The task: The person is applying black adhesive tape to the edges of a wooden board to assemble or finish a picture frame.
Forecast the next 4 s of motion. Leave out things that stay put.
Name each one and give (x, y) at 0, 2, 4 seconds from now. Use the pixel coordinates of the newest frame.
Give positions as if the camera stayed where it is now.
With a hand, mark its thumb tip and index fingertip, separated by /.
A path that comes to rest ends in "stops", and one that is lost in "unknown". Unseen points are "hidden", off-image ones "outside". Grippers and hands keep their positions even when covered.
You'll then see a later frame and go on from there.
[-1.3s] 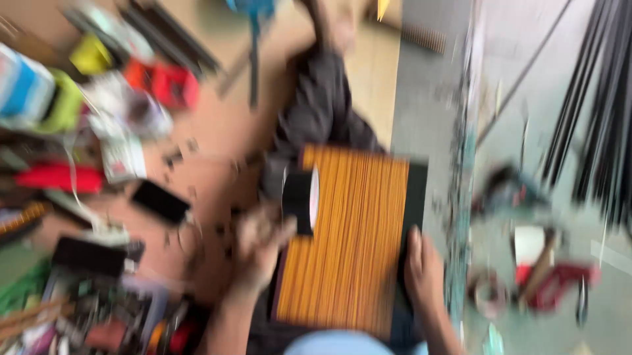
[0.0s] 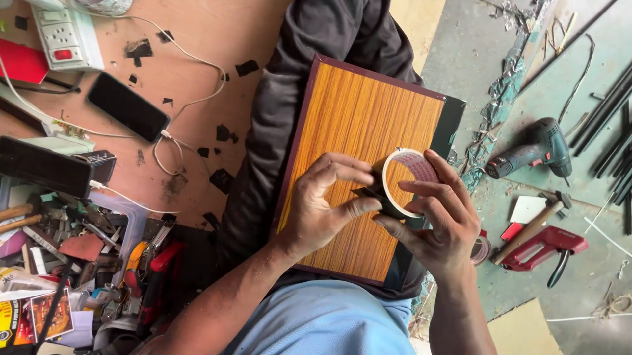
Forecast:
wide black tape roll: (405, 183) outside hidden
right hand: (375, 219)/(413, 211) outside (412, 265)/(424, 251)

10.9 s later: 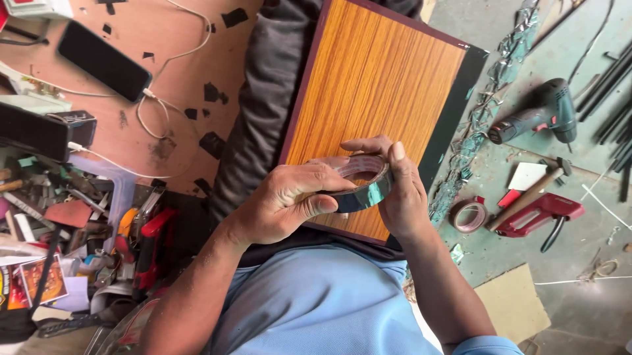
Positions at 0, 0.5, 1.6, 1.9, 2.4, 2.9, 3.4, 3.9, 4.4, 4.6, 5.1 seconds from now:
narrow black tape roll: (357, 183) (351, 174) (362, 168) (371, 172) (359, 170) (356, 171) (356, 178) (366, 190) (371, 182) (364, 180) (362, 178)
left hand: (334, 207)/(353, 193) (331, 206)/(349, 182) (352, 191)/(365, 178) (347, 192)/(363, 181) (342, 188)/(360, 177) (345, 196)/(361, 177) (355, 209)/(366, 184) (340, 212)/(359, 204) (346, 202)/(364, 188) (360, 205)/(373, 186) (341, 205)/(374, 183)
right hand: (401, 144)/(351, 148) (394, 165)/(354, 146) (403, 141)/(381, 130) (422, 139)/(361, 131) (410, 148)/(368, 151) (412, 152)/(375, 156) (365, 180)/(375, 163) (421, 162)/(369, 164) (428, 167)/(375, 153) (417, 167)/(377, 164) (416, 163)/(376, 168)

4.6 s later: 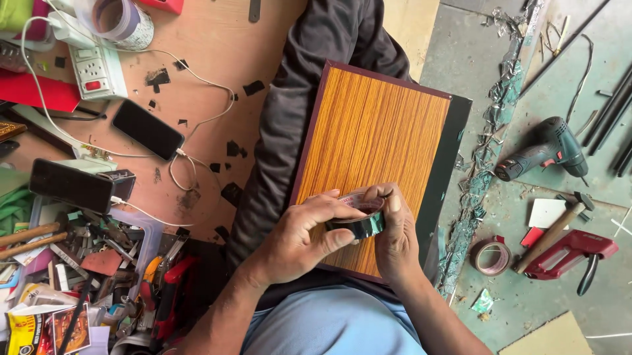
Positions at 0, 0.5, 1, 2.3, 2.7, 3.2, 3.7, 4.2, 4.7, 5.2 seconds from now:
narrow black tape roll: (355, 215) (353, 214) (369, 219) (379, 211) (359, 200) (352, 197) (349, 198) (362, 185) (351, 188) (357, 199)
left hand: (352, 237)/(363, 220) (336, 239)/(364, 217) (327, 240)/(360, 233) (358, 221)/(374, 217) (364, 213)/(368, 202) (332, 210)/(355, 193) (337, 215)/(354, 191) (306, 183)/(307, 178) (339, 209)/(348, 180) (351, 229)/(353, 207)
right hand: (400, 200)/(367, 200) (398, 197)/(367, 204) (415, 200)/(357, 181) (420, 201)/(376, 182) (376, 205)/(368, 189) (394, 175)/(364, 183) (395, 170)/(360, 185) (406, 170)/(375, 183) (390, 177)/(375, 164) (389, 184)/(358, 174)

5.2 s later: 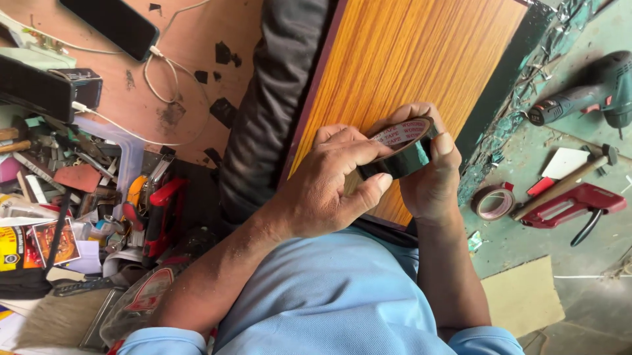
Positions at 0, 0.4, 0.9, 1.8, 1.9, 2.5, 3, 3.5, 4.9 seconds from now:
wood-grain framed board: (413, 94) (413, 94) (413, 94) (413, 94) (413, 94) (413, 94) (413, 94) (413, 94) (367, 150)
narrow black tape roll: (398, 149) (397, 151) (397, 152) (396, 154) (397, 153) (355, 115) (359, 123) (367, 131) (256, 29)
left hand: (385, 185)/(390, 157) (375, 184)/(382, 169) (380, 195)/(395, 177) (369, 180)/(387, 179) (367, 181)/(390, 183) (372, 161)/(377, 126) (365, 162)/(381, 132) (366, 167)/(396, 146) (224, 12)/(223, 17)
right hand: (451, 139)/(403, 116) (439, 143)/(403, 124) (446, 142)/(407, 126) (435, 143)/(406, 128) (438, 138)/(405, 131) (390, 152)/(406, 137) (404, 147)/(408, 148) (388, 189)/(391, 181) (472, 211)/(462, 217)

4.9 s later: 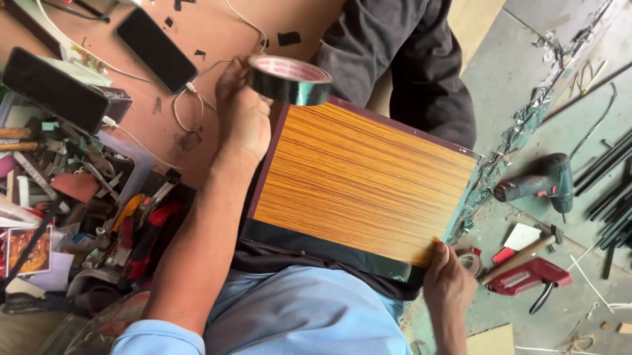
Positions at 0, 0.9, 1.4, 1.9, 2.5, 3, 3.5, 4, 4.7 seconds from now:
wood-grain framed board: (357, 189) (379, 175) (379, 175) (379, 175) (379, 175) (379, 175) (371, 167) (364, 169) (360, 173)
narrow black tape roll: (288, 80) (351, 135) (416, 157) (502, 157) (570, 157) (564, 152) (527, 149) (473, 149) (473, 149)
left hand: (264, 64)/(262, 67) (297, 112)/(291, 115) (331, 119)/(320, 121) (284, 70)/(279, 85) (289, 65)/(279, 81) (284, 67)/(275, 80) (285, 66)/(280, 70) (301, 77)/(304, 73) (287, 82)/(298, 88)
right hand: (446, 251)/(437, 257) (577, 167)/(593, 160) (402, 200)/(418, 155) unknown

